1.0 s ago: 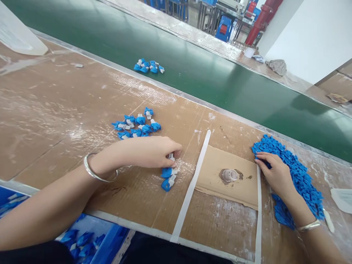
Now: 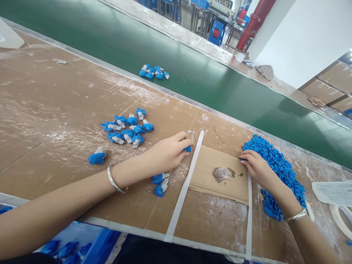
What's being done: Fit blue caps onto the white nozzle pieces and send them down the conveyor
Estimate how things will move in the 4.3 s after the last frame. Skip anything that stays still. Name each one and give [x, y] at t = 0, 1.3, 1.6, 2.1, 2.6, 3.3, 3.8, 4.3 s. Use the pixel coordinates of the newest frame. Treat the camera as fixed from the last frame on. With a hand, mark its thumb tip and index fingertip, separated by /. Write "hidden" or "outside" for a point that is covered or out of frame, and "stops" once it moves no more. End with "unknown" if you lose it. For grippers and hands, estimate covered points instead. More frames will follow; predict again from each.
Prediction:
blue and white nozzle piece: [188, 148] [203, 182] [203, 185] [203, 177] [177, 150] [154, 125] stops
blue and white nozzle piece: [158, 178] [158, 178] [158, 178] [158, 178] [158, 178] [169, 163] [182, 156] [206, 177]
small blue cap: [242, 159] [214, 185] [211, 188] hidden hidden hidden hidden hidden
small blue cap: hidden hidden hidden hidden hidden [244, 154] [232, 172] [220, 181]
left hand: [186, 151]/[192, 149] [209, 202]/[207, 174] [210, 204]/[204, 176] [201, 181]/[210, 164] [163, 127]/[164, 129] [157, 159]/[173, 169] [181, 161]/[185, 160] [208, 184]/[207, 163]
right hand: [242, 160]/[238, 160] [215, 193]/[216, 183] [213, 191]/[209, 185] [225, 189]/[214, 175] [245, 149]/[239, 147] [247, 158]/[241, 159] [236, 174]/[231, 163] [222, 186]/[219, 175]

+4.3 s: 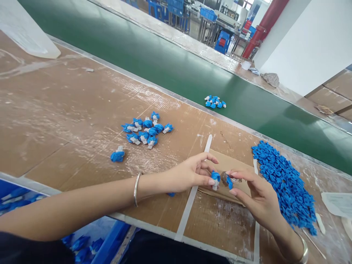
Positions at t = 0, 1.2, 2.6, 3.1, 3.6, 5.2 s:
bunch of blue and white nozzles: [145, 131] [145, 131] [143, 134] [36, 177] hidden hidden
left hand: [219, 185]/[217, 166] [193, 131]/[195, 122] [186, 131]/[181, 121] [94, 158]/[95, 151] [119, 236]/[119, 227] [208, 150]/[206, 149]

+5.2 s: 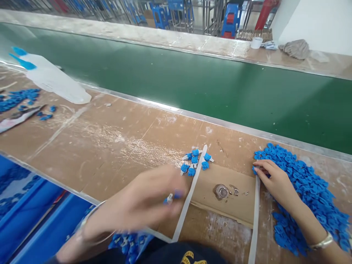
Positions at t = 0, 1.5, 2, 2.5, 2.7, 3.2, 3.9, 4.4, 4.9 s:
blue and white nozzle piece: hidden [207, 212] [210, 223] [199, 235] [146, 238] hidden hidden hidden hidden
blue and white nozzle piece: hidden [186, 157] [186, 157] [186, 157] [186, 157] [186, 157] [182, 171] [205, 209] [208, 217]
small blue cap: [255, 170] [228, 213] [218, 222] hidden hidden hidden hidden hidden hidden
small blue cap: hidden hidden hidden hidden hidden [258, 160] [246, 180] [224, 209] [214, 222]
left hand: [185, 175]/[187, 171] [206, 217]/[203, 194] [211, 234]/[207, 208] [194, 238]/[195, 218] [147, 241]/[152, 233] [149, 191]/[150, 194] [185, 176]/[184, 167] [211, 223]/[208, 206] [213, 232]/[209, 213]
right hand: [256, 168]/[252, 167] [233, 218]/[233, 201] [222, 230]/[221, 217] [238, 206]/[227, 191] [258, 160]/[251, 157] [256, 159]/[257, 163] [244, 183]/[244, 174] [225, 216]/[226, 203] [215, 226]/[210, 219]

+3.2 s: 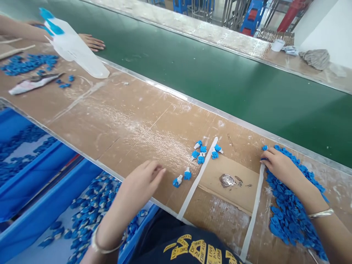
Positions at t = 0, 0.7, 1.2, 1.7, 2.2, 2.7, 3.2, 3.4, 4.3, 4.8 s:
blue and white nozzle piece: [198, 144] [195, 155] [215, 191] [218, 197] [198, 175] [172, 142] stops
blue and white nozzle piece: [188, 174] [188, 174] [188, 174] [188, 174] [188, 174] [188, 174] [191, 171] [194, 171] [196, 176] [218, 194]
small blue cap: [263, 158] [252, 173] [232, 193] [222, 201] hidden hidden hidden hidden hidden hidden
small blue cap: hidden hidden hidden hidden hidden [261, 153] hidden hidden [238, 179] [232, 195]
left hand: [164, 168]/[162, 172] [198, 160]/[197, 152] [220, 202]/[216, 189] [223, 208]/[218, 194] [200, 178]/[201, 173] [179, 160]/[182, 154] [192, 178]/[194, 176] [195, 181]/[197, 177] [195, 180]/[198, 175] [221, 190]/[220, 200]
right hand: [262, 157]/[261, 161] [249, 176]/[250, 168] [232, 198]/[235, 188] [223, 205]/[221, 198] [256, 156]/[253, 151] [260, 151]/[258, 150] [258, 174]/[246, 159] [259, 164]/[249, 156] [239, 186]/[241, 171] [236, 201]/[246, 184]

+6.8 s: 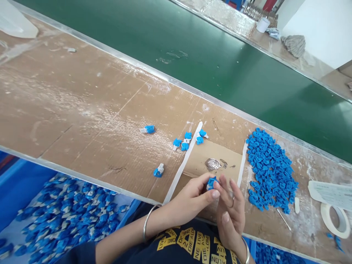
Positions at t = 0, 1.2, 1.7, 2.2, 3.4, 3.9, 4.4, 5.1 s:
blue and white nozzle piece: [159, 171] [159, 171] [159, 171] [159, 171] [159, 167] [199, 175] [208, 184] [160, 143]
blue and white nozzle piece: [212, 183] [147, 138] stops
small blue cap: hidden hidden [240, 176] hidden [216, 168] [222, 183] [211, 187] hidden
right hand: [224, 216]/[232, 185] [248, 173]/[262, 161] [242, 180]/[236, 172] [240, 188]/[235, 181] [216, 174]/[216, 162] [224, 189]/[225, 174] [211, 191]/[209, 184] [247, 153]/[238, 150]

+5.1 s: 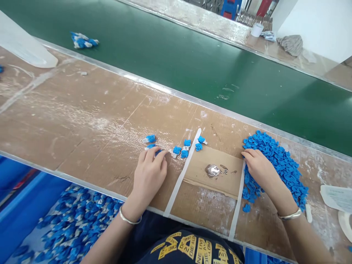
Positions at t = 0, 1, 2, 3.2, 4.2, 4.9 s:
blue and white nozzle piece: [159, 153] [151, 150] stops
blue and white nozzle piece: [177, 151] [178, 159] [203, 178] hidden [164, 151] [164, 151]
blue and white nozzle piece: [185, 153] [185, 153] [185, 153] [185, 153] [182, 163] [192, 172]
small blue cap: hidden [241, 159] [214, 180] hidden hidden hidden
small blue cap: hidden hidden hidden hidden [234, 150] [214, 172]
left hand: [164, 158]/[170, 153] [180, 163]/[181, 156] [203, 184]/[200, 174] [167, 158]/[173, 150] [180, 167]/[186, 160] [194, 177]/[195, 171]
right hand: [249, 158]/[239, 155] [241, 159]/[237, 159] [216, 185]/[217, 172] [245, 148]/[240, 146] [234, 151]/[231, 151] [217, 179]/[211, 169]

